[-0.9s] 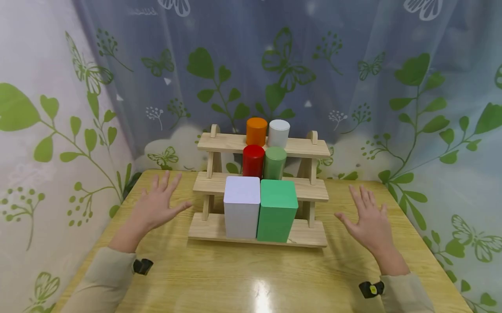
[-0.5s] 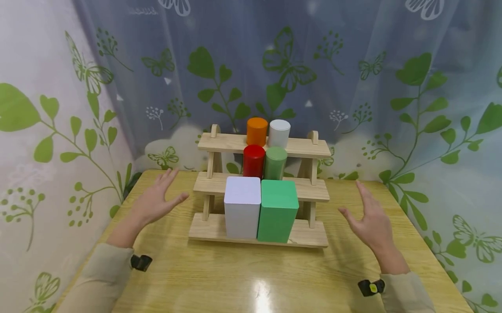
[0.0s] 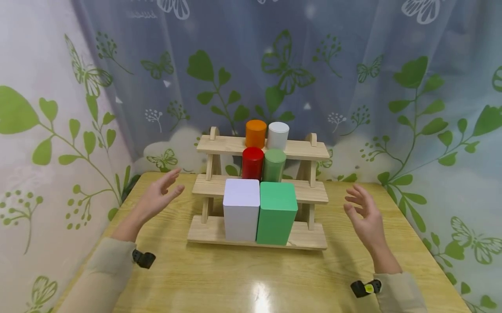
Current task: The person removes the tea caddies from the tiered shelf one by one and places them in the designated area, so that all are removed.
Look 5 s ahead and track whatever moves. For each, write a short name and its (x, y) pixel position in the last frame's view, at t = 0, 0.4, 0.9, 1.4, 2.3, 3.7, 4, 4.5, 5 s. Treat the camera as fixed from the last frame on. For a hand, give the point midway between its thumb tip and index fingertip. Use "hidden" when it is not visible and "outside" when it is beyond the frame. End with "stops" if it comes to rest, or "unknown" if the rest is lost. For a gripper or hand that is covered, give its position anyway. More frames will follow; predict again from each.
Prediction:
left hand: (187, 176) (186, 173) (189, 174) (195, 177) (205, 177) stops
right hand: (344, 192) (336, 194) (327, 196) (313, 198) (300, 203) (287, 201) (287, 201) (290, 203) (295, 207)

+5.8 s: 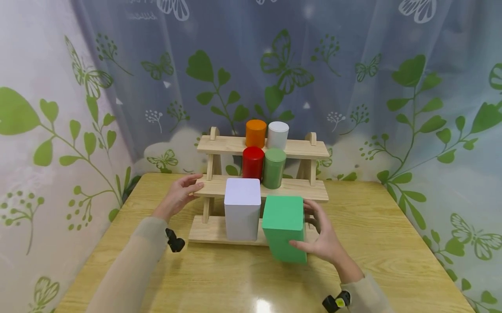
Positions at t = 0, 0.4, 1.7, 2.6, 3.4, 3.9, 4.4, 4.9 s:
green rectangular tin: (285, 228) (279, 236) (243, 247) (219, 252) (210, 255) (203, 255) stops
right hand: (295, 216) (290, 223) (257, 236) (233, 241) (224, 242) (219, 246) (224, 245) (235, 242)

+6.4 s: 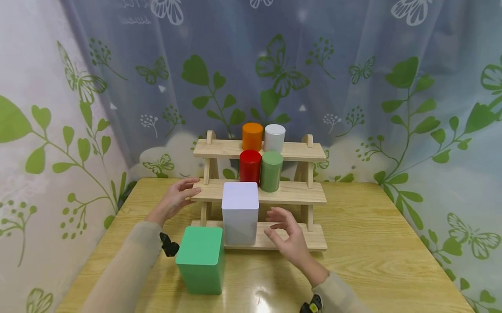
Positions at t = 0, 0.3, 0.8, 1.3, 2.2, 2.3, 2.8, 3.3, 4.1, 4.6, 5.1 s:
white rectangular tin: (240, 213) (240, 213) (240, 213) (240, 213) (240, 212) (240, 212) (242, 215) (244, 216) (244, 217) (248, 220) (254, 222)
right hand: (268, 216) (268, 213) (265, 207) (259, 204) (251, 200) (251, 200) (253, 202) (255, 203) (255, 204) (260, 206) (264, 207)

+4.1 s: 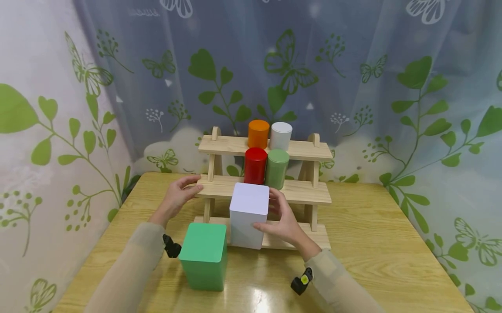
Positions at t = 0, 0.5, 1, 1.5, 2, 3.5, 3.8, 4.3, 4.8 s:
white rectangular tin: (249, 216) (252, 219) (258, 221) (263, 224) (265, 229) (248, 256) stops
right hand: (260, 203) (265, 205) (269, 206) (274, 208) (276, 214) (261, 241) (258, 244) stops

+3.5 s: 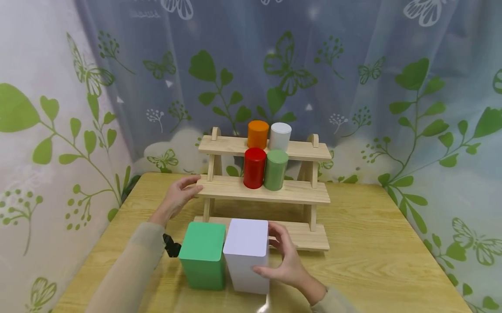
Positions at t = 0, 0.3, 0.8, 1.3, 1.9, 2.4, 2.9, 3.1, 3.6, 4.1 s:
right hand: (260, 240) (258, 243) (259, 246) (259, 247) (265, 244) (275, 230) (287, 219) (290, 216) (296, 206) (295, 194)

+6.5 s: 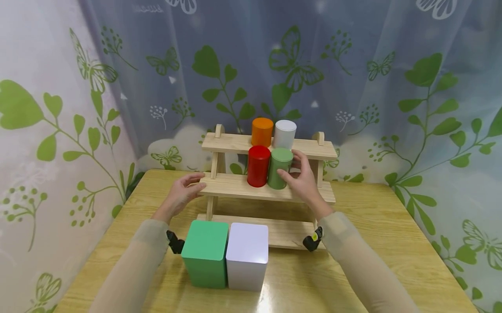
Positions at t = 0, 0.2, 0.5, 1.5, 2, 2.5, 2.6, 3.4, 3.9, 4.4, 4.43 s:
pale green cylindrical tin: (280, 168) (280, 168) (280, 168) (285, 172) (289, 176) (293, 180) (293, 181) (298, 196) (297, 209) (296, 227) (296, 229)
right hand: (285, 160) (283, 160) (282, 160) (288, 163) (292, 166) (296, 171) (296, 172) (302, 187) (302, 201) (300, 218) (300, 219)

